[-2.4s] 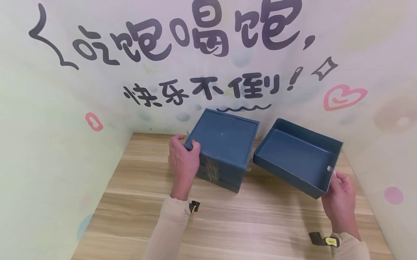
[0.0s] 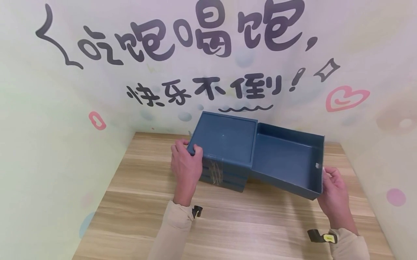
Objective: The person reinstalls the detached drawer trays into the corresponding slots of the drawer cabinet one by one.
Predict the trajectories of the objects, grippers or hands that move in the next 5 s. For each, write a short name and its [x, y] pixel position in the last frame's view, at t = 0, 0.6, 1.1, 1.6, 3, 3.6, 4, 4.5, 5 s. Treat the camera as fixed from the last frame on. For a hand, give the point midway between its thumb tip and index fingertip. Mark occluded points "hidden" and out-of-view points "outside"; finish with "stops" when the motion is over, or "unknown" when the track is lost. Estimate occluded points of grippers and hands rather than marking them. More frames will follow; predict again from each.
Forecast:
blue drawer tray with white handle: [287, 159] [283, 158] [282, 158] [281, 157] [279, 156] [277, 156] [273, 154] [270, 153] [267, 152]
right hand: [320, 170] [315, 167] [313, 164] [310, 162] [304, 161] [301, 159] [294, 157] [286, 154] [281, 153]

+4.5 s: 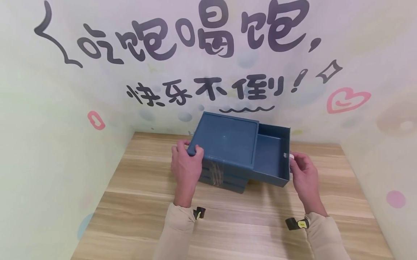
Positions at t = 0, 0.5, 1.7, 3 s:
blue drawer tray with white handle: [271, 154] [268, 153] [262, 151] [257, 151]
right hand: [287, 155] [282, 154] [269, 152] [256, 150]

